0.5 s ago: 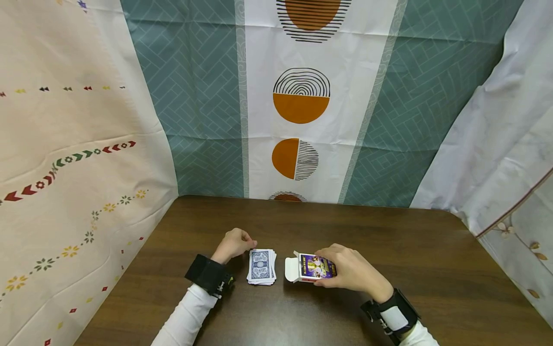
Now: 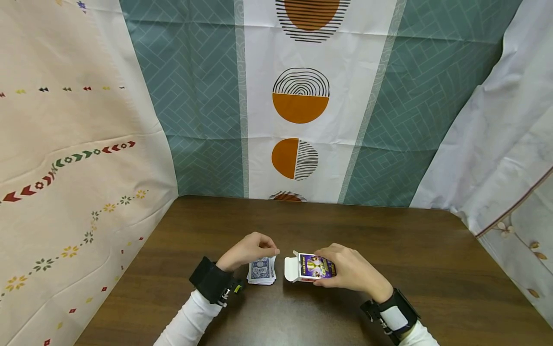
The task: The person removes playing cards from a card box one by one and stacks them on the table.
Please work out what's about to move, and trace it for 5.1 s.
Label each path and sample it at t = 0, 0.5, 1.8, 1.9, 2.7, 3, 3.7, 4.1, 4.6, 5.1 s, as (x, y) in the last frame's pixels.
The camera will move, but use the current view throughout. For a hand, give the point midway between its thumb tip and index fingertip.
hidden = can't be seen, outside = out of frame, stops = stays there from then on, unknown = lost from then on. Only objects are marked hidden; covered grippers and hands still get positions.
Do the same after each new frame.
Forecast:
blue-backed playing card: hidden hidden (290, 261) (290, 259) (284, 256) (283, 253) (266, 247) (260, 254) (258, 262) (256, 264)
left hand: (275, 254) (293, 270) (286, 265) (284, 264) (273, 253) (271, 251) (254, 238) (251, 242) (249, 252) (247, 253)

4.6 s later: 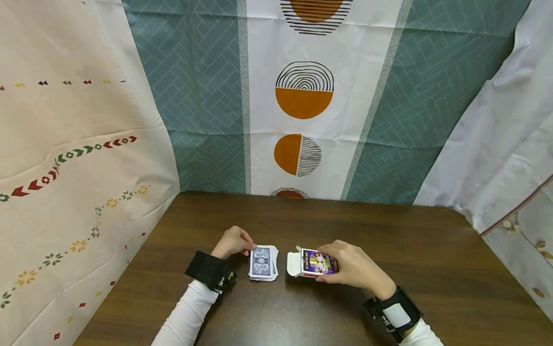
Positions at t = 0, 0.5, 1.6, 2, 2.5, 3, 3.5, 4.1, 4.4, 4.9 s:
blue-backed playing card: hidden hidden hidden hidden (297, 261) (296, 262) (291, 259) (279, 253) (276, 248) (259, 256)
left hand: (251, 248) (250, 250) (294, 268) (295, 272) (297, 270) (293, 268) (284, 265) (265, 253) (257, 247) (250, 245)

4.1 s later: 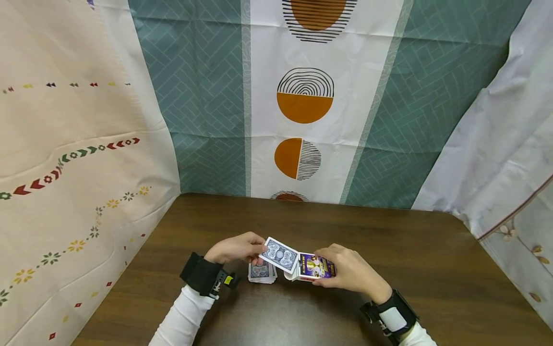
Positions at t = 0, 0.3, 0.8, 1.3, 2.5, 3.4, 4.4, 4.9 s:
blue-backed playing card: (279, 255) (275, 249) (258, 257) (256, 258) (259, 263) (261, 258) stops
left hand: (265, 255) (257, 248) (250, 247) (246, 253) (249, 257) (289, 272) (291, 274) (291, 270)

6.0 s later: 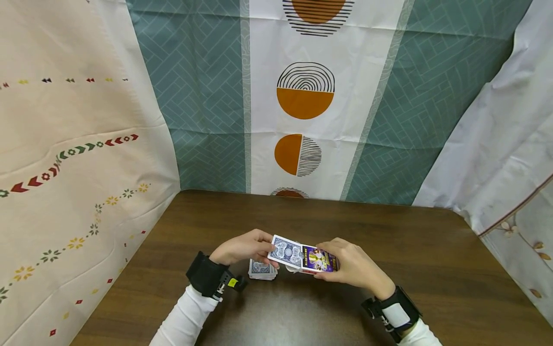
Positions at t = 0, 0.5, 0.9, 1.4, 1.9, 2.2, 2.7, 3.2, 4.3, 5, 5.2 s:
blue-backed playing card: (286, 252) (270, 242) (262, 250) (257, 256) (261, 259) stops
left hand: (277, 249) (260, 237) (255, 237) (247, 246) (250, 250) (253, 251) (254, 250) (253, 247) (293, 270) (291, 266) (289, 265)

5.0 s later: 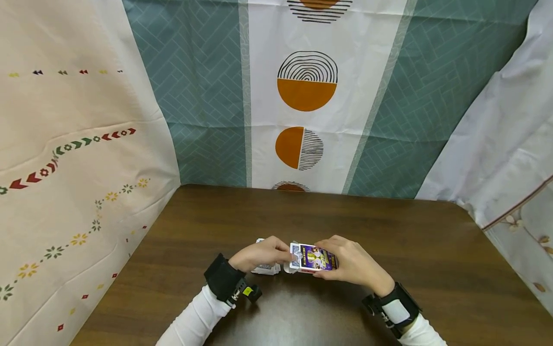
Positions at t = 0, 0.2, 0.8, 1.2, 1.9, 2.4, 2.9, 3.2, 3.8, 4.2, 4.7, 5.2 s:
blue-backed playing card: (296, 256) (296, 252) (288, 249) (278, 247) (263, 250) (265, 257) (262, 259) (262, 262) stops
left hand: (293, 262) (291, 261) (274, 252) (263, 241) (254, 236) (259, 239) (256, 241) (255, 242) (288, 258) (292, 265) (293, 266) (289, 262)

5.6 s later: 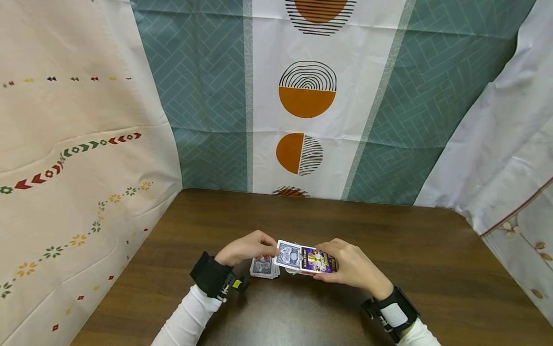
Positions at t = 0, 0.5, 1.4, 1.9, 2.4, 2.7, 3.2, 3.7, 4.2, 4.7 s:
blue-backed playing card: (289, 255) (277, 246) (262, 249) (262, 254) stops
blue-backed playing card: hidden hidden hidden hidden hidden hidden hidden (291, 258) (282, 254) (274, 247)
left hand: (276, 257) (266, 244) (252, 241) (254, 246) (256, 243) (285, 258) (294, 267) (288, 261) (274, 252) (260, 241)

